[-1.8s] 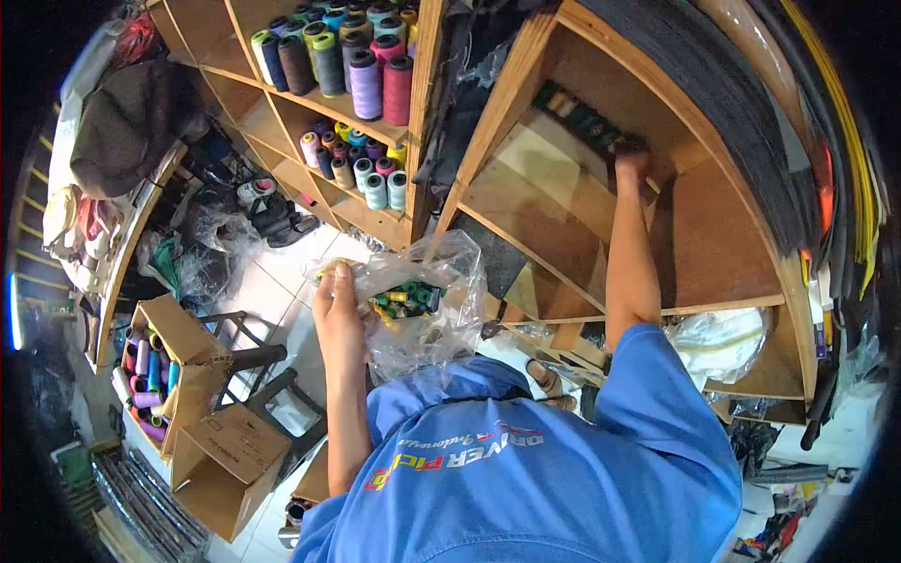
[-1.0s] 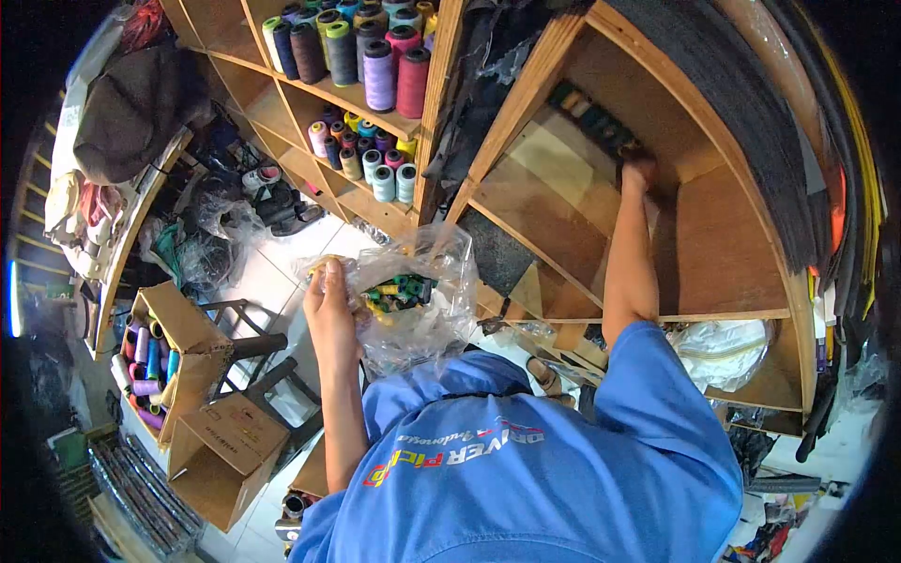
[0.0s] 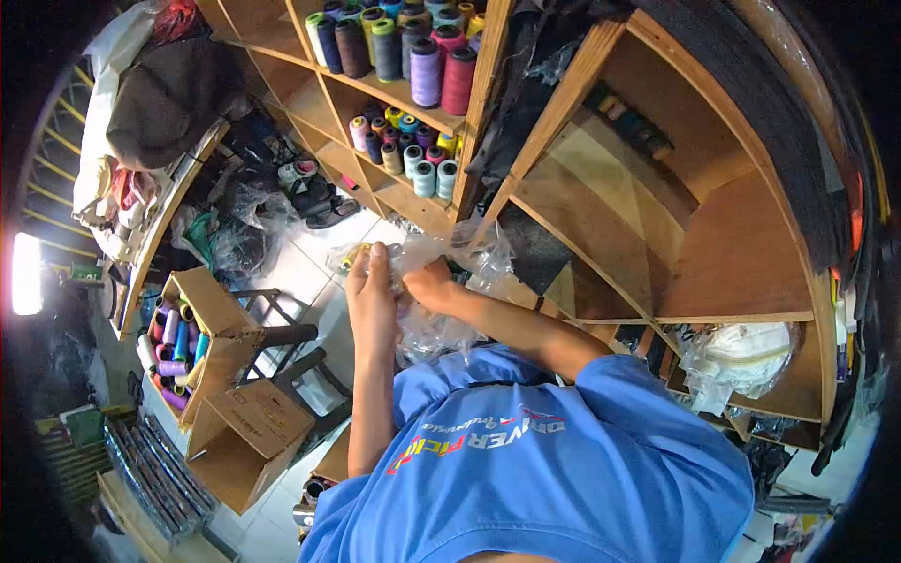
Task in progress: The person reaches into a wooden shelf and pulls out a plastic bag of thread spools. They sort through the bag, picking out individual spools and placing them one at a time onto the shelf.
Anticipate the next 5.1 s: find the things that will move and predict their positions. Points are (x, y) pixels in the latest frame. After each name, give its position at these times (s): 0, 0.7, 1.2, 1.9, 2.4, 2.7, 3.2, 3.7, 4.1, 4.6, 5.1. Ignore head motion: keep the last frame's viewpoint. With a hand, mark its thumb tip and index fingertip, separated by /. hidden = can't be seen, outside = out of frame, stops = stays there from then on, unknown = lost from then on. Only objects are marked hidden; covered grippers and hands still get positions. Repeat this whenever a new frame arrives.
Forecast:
yellow thread spool: hidden hidden hidden hidden hidden hidden (569, 205) (683, 171) (687, 173) (683, 173) (663, 153)
left hand: (377, 244)/(394, 251) (378, 231)/(394, 239) (372, 236)/(390, 243) (360, 240)/(380, 246) (365, 240)/(384, 248) (370, 242)/(387, 247) (379, 235)/(395, 247) (376, 242)/(390, 255) (370, 243)/(384, 258) (364, 247)/(380, 258) (366, 251)/(375, 254)
right hand: (398, 258)/(397, 255) (681, 175)/(689, 175) (671, 159)/(686, 157) (654, 152)/(644, 147) (413, 285)/(411, 277) (407, 278)/(405, 262) (585, 219)/(583, 203) (692, 165)/(708, 163) (689, 160)/(711, 152) (680, 166)/(692, 165) (648, 171)/(634, 171)

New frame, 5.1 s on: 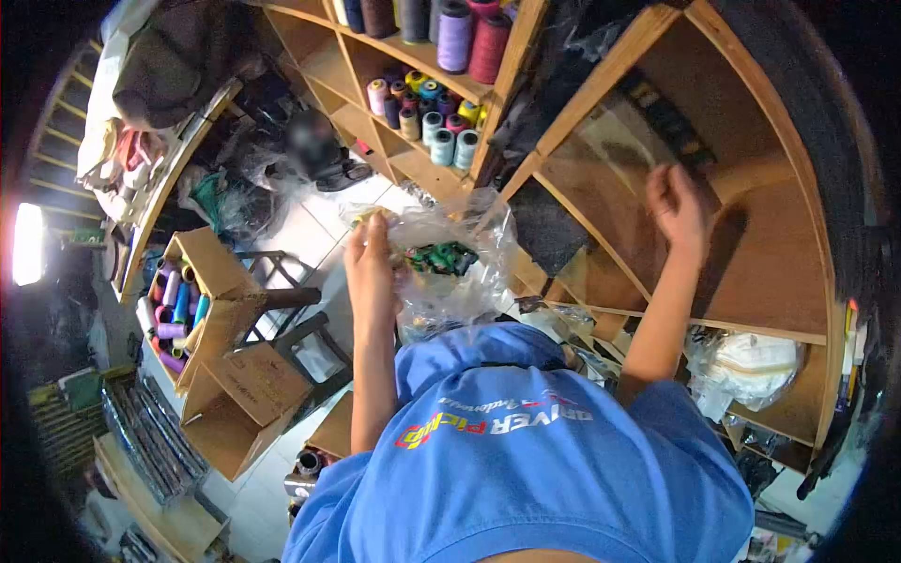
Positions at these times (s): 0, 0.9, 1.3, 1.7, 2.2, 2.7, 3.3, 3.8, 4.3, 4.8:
clear plastic bag of thread spools: (449, 266) (436, 270) (455, 260) (452, 261) (444, 259) (447, 279) (436, 268) (444, 263) (469, 258) (463, 249)
green thread spool: hidden (440, 252) (716, 184) (710, 177) stops
white thread spool: hidden hidden hidden hidden hidden hidden hidden (456, 272) (720, 198) (717, 183)
left hand: (378, 218)/(387, 221) (362, 216)/(380, 219) (380, 202)/(394, 219) (373, 209)/(388, 224) (364, 214)/(381, 217) (375, 211)/(386, 213) (363, 210)/(383, 218) (383, 193)/(401, 211) (404, 187)/(418, 207) (393, 189)/(412, 204)
right hand: (679, 165)/(666, 162) (442, 272)/(442, 244) (710, 184)/(712, 190) (704, 169)/(718, 180) (710, 171)/(718, 178) (425, 266)/(412, 255) (394, 240)/(392, 233) (455, 285)/(446, 260) (723, 199)/(736, 198) (716, 179)/(725, 190)

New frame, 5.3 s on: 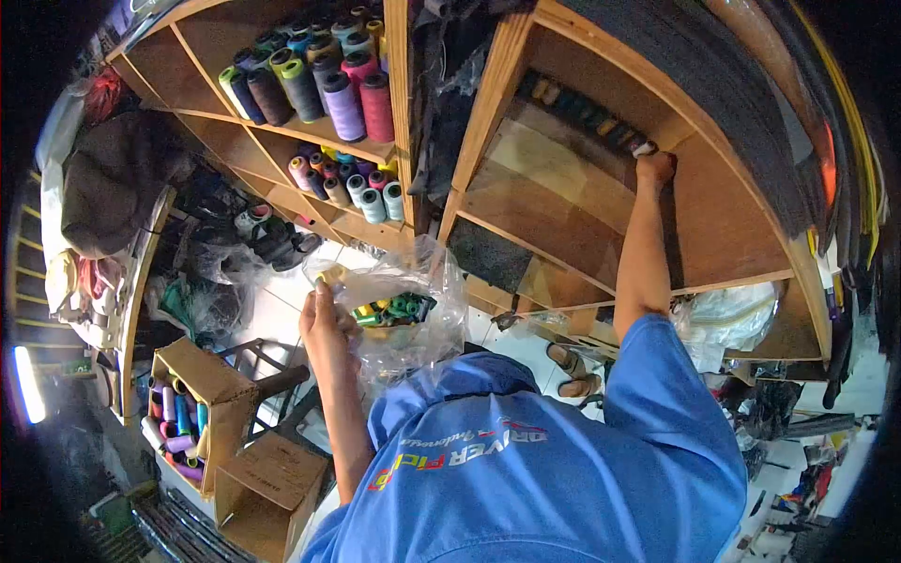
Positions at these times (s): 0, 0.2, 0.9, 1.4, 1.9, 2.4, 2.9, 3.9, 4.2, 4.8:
clear plastic bag of thread spools: (400, 315) (400, 315) (388, 337) (379, 338) (390, 325) (379, 317) (365, 321) (374, 326) (376, 326) (384, 321)
light green thread spool: hidden hidden hidden (360, 338) (618, 187) (651, 173) (645, 163) (641, 159) (644, 160) (650, 158)
left hand: (320, 284)/(342, 291) (320, 283)/(340, 290) (310, 303)/(330, 312) (297, 305)/(320, 305) (311, 287)/(331, 295) (303, 285)/(328, 285) (293, 298)/(309, 299) (302, 305)/(322, 307) stops
right hand: (642, 146)/(660, 155) (640, 153)/(651, 161) (357, 312)/(353, 301) (373, 343)/(366, 333) (617, 189)/(620, 167) (651, 165)/(660, 159) (654, 157)/(662, 149) (631, 141)/(654, 137) (637, 141)/(656, 140) (356, 350)/(355, 345)

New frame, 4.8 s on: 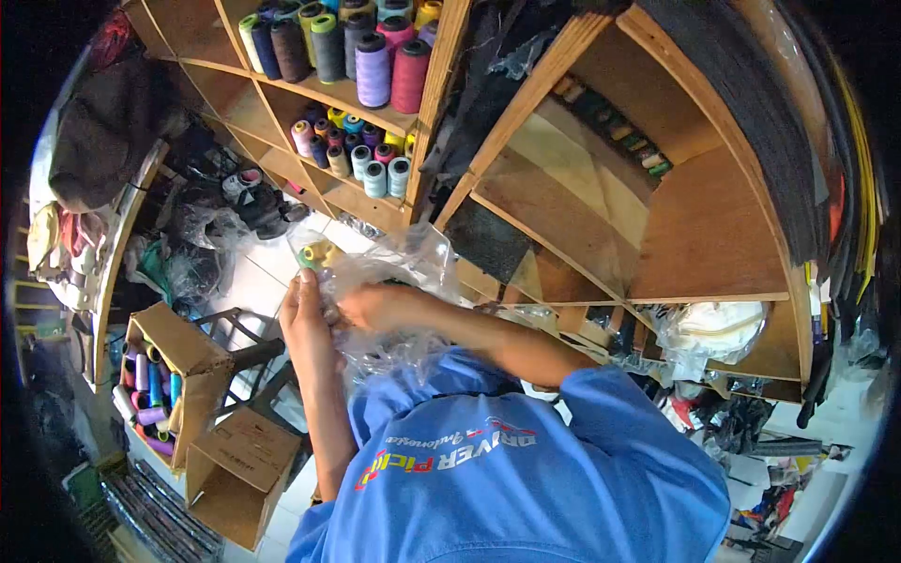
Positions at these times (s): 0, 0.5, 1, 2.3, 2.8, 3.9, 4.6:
clear plastic bag of thread spools: (394, 300) (388, 307) (362, 316) (356, 311) (386, 313) (379, 312) (371, 312)
cream thread spool: hidden hidden hidden hidden hidden (534, 179) (561, 95)
left hand: (303, 269)/(323, 277) (291, 281)/(314, 278) (272, 290)/(293, 288) (269, 288)/(287, 293) (295, 281)/(318, 284) (290, 276)/(308, 292) (282, 294)/(299, 293)
right hand: (351, 328)/(349, 322) (341, 330)/(337, 315) (562, 102)/(561, 95) (507, 199)/(492, 202) (337, 316)/(331, 301) (548, 185)/(553, 162) (568, 76)/(571, 72)

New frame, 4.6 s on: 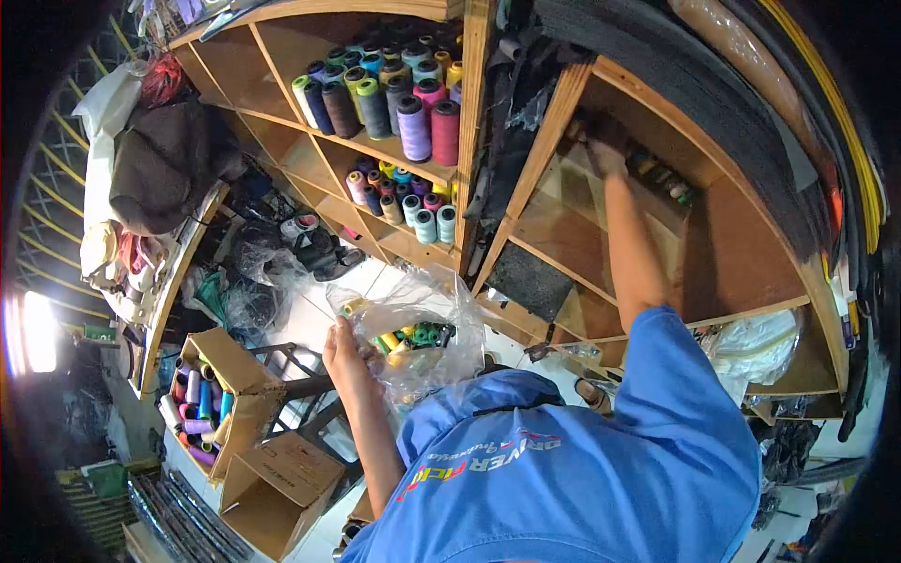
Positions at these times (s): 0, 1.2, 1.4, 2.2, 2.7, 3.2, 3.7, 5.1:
clear plastic bag of thread spools: (418, 339) (443, 328) (445, 333) (429, 326) (423, 333) (430, 330) (425, 331) (438, 334)
off-white thread spool: hidden hidden hidden (523, 261) (617, 164) (642, 160) (598, 146) hidden
dark brown spool with blue core: hidden hidden hidden (507, 301) hidden hidden hidden (566, 212)
left hand: (340, 319)/(355, 320) (361, 300)/(380, 304) (361, 301)/(377, 314) (350, 298)/(367, 305) (346, 306)/(361, 309) (351, 301)/(366, 311) (345, 308)/(355, 322) (369, 289)/(388, 324)
right hand: (588, 117)/(591, 113) (402, 351)/(400, 339) (394, 346)/(397, 344) (535, 285)/(506, 245) (628, 161)/(620, 160) (647, 139)/(647, 136) (597, 129)/(607, 120) (579, 215)/(567, 194)

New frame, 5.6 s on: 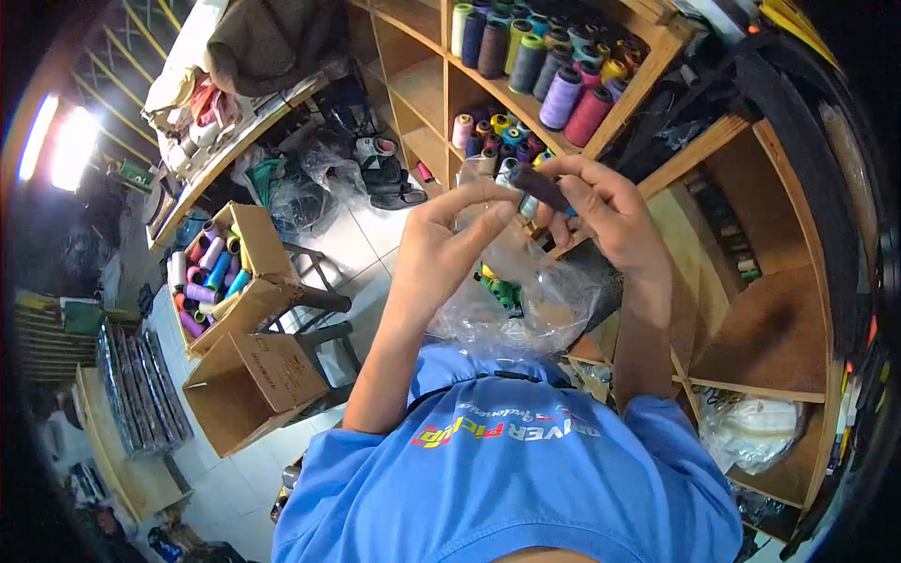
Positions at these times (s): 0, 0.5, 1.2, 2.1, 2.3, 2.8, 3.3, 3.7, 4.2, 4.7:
clear plastic bag of thread spools: (514, 293) (527, 289) (524, 312) (507, 320) (506, 318) (512, 321) (528, 315) (533, 304) (522, 293) (514, 294)
dark brown spool with blue core: (539, 187) (566, 151) (522, 209) (515, 245) (516, 252) (512, 264) (644, 225) (726, 210) hidden hidden
left hand: (507, 212)/(504, 199) (498, 218)/(505, 215) (509, 236)/(514, 235) (496, 248)/(495, 246) (494, 251)/(490, 240) (508, 285)/(503, 255) (514, 268)/(493, 224) (512, 255)/(494, 235) (495, 248)/(476, 231) (482, 239)/(472, 235)
right hand: (566, 180)/(537, 172) (575, 168)/(580, 147) (536, 223)/(536, 193) (536, 255)/(516, 242) (526, 264)/(518, 243) (529, 279)/(522, 254) (662, 231)/(664, 216) (724, 197)/(732, 190) (710, 181)/(713, 174) (713, 186)/(704, 189)

